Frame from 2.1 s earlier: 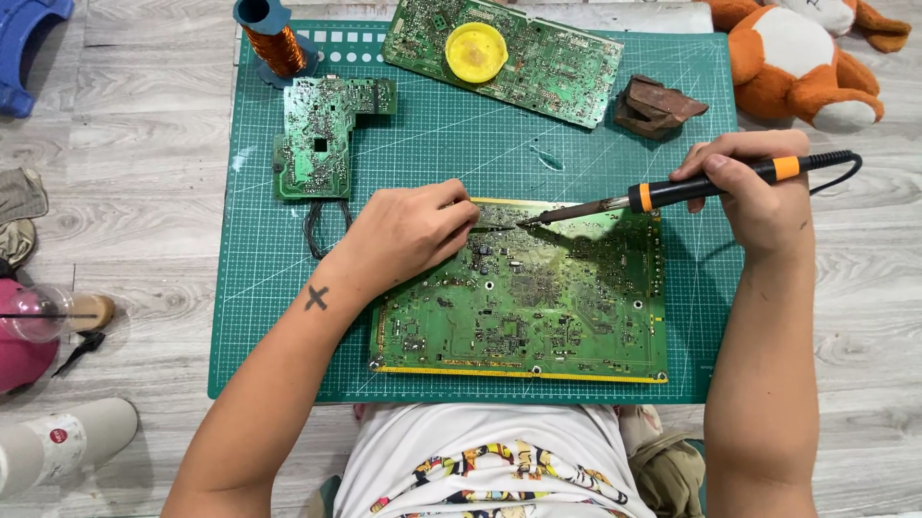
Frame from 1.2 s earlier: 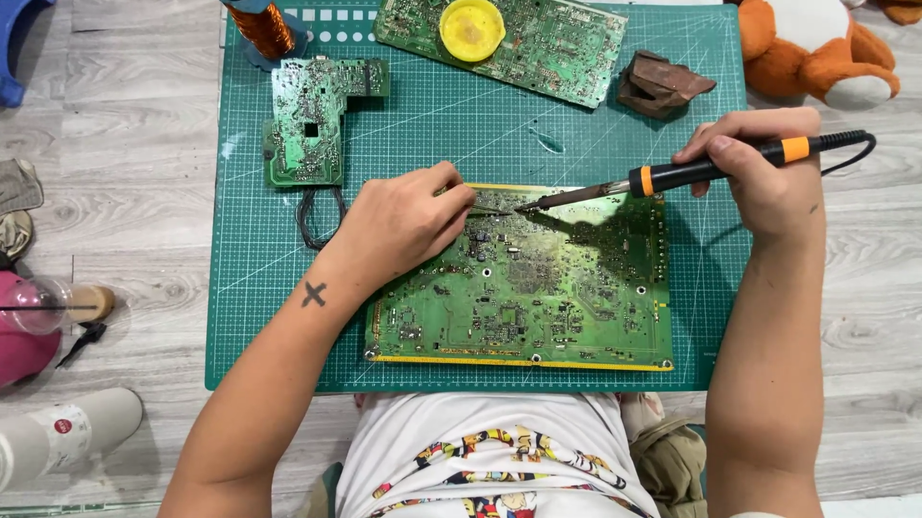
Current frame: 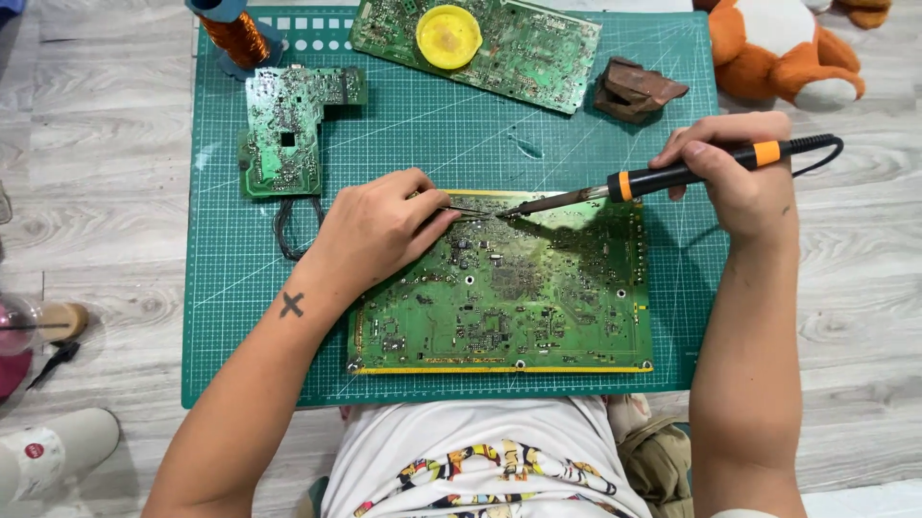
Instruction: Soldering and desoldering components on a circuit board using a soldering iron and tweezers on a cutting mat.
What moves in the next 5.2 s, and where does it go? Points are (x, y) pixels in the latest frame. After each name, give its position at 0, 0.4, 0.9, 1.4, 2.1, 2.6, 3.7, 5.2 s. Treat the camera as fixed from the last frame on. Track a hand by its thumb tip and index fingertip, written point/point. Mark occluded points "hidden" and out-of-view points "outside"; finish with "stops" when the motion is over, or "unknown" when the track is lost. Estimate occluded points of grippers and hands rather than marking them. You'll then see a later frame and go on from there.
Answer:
black and orange soldering iron: (661, 177) (662, 177) (661, 179) (661, 180) (659, 180) (659, 181) (658, 181) (683, 172)
right hand: (679, 149)/(664, 168) (680, 151)/(659, 163) (679, 149)/(661, 164) (680, 148)/(665, 167) (675, 146)/(656, 165) (673, 148)/(657, 166) (673, 148)/(654, 166) (707, 143)/(690, 158)

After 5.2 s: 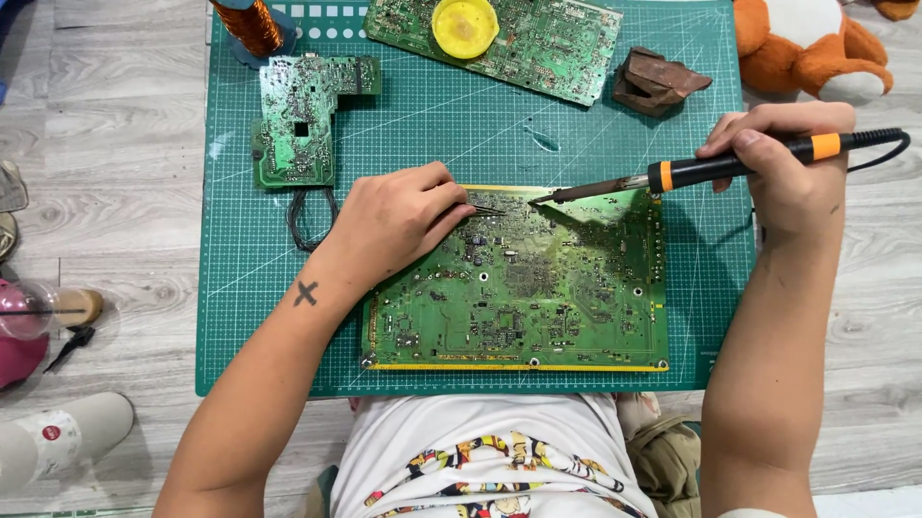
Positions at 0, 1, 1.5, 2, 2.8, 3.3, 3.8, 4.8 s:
metal tweezers: (478, 209) (492, 215) (499, 209) (499, 212) (497, 212) (496, 212) (495, 213) (485, 209)
left hand: (469, 206)/(452, 204) (484, 209)/(469, 204) (491, 208)/(474, 203) (491, 208)/(474, 208) (487, 209)/(472, 205) (485, 208)/(470, 206) (485, 208)/(470, 206) (474, 208)/(464, 203)

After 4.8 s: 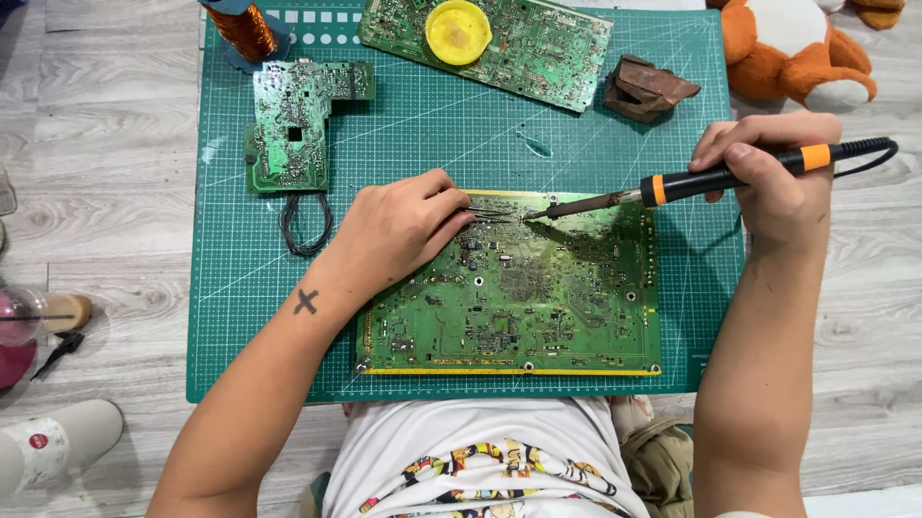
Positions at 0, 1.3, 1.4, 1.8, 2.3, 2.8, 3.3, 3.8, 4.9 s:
metal tweezers: (478, 214) (478, 214) (469, 210) (458, 212) (467, 215) (469, 220) (461, 233) (465, 244) (463, 242)
left hand: (467, 214)/(458, 208) (467, 212)/(455, 207) (460, 210)/(450, 203) (450, 215)/(440, 207) (459, 215)/(452, 207) (459, 216)/(448, 213) (455, 231)/(443, 227) (460, 239)/(440, 237) (457, 238)/(442, 235)

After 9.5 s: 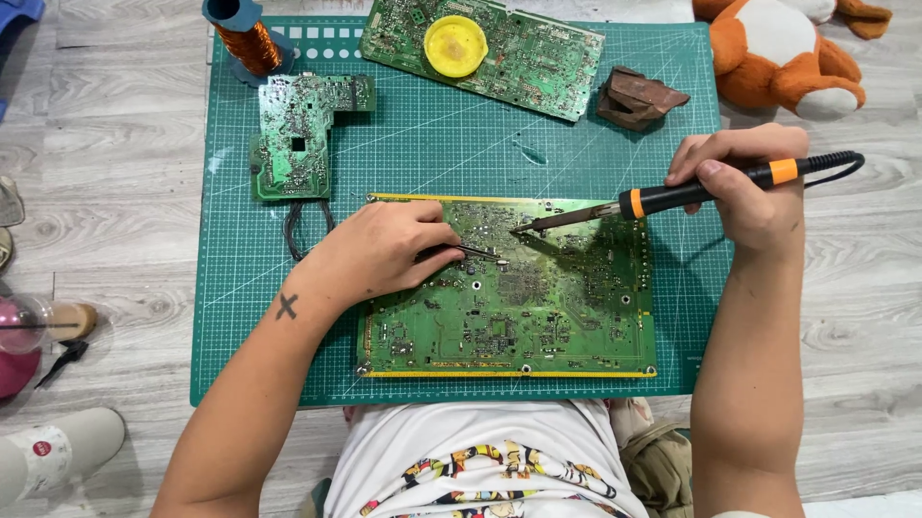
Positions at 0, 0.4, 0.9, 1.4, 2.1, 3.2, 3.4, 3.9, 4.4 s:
black and orange soldering iron: (673, 196) (672, 195) (671, 196) (676, 198) (645, 200) (642, 196) (643, 195) (649, 194) (658, 191)
metal tweezers: (467, 249) (468, 253) (470, 257) (464, 246) (449, 223) stops
left hand: (459, 254)/(449, 246) (462, 252)/(433, 251) (463, 251)/(427, 256) (459, 247)/(442, 243) (434, 223)/(428, 218) (440, 229)/(431, 222) stops
right hand: (700, 170)/(677, 179) (695, 169)/(678, 179) (696, 170)/(674, 179) (703, 169)/(680, 179) (672, 171)/(654, 185) (667, 165)/(651, 182) (666, 165)/(651, 182) (679, 164)/(657, 181) (690, 161)/(666, 178)

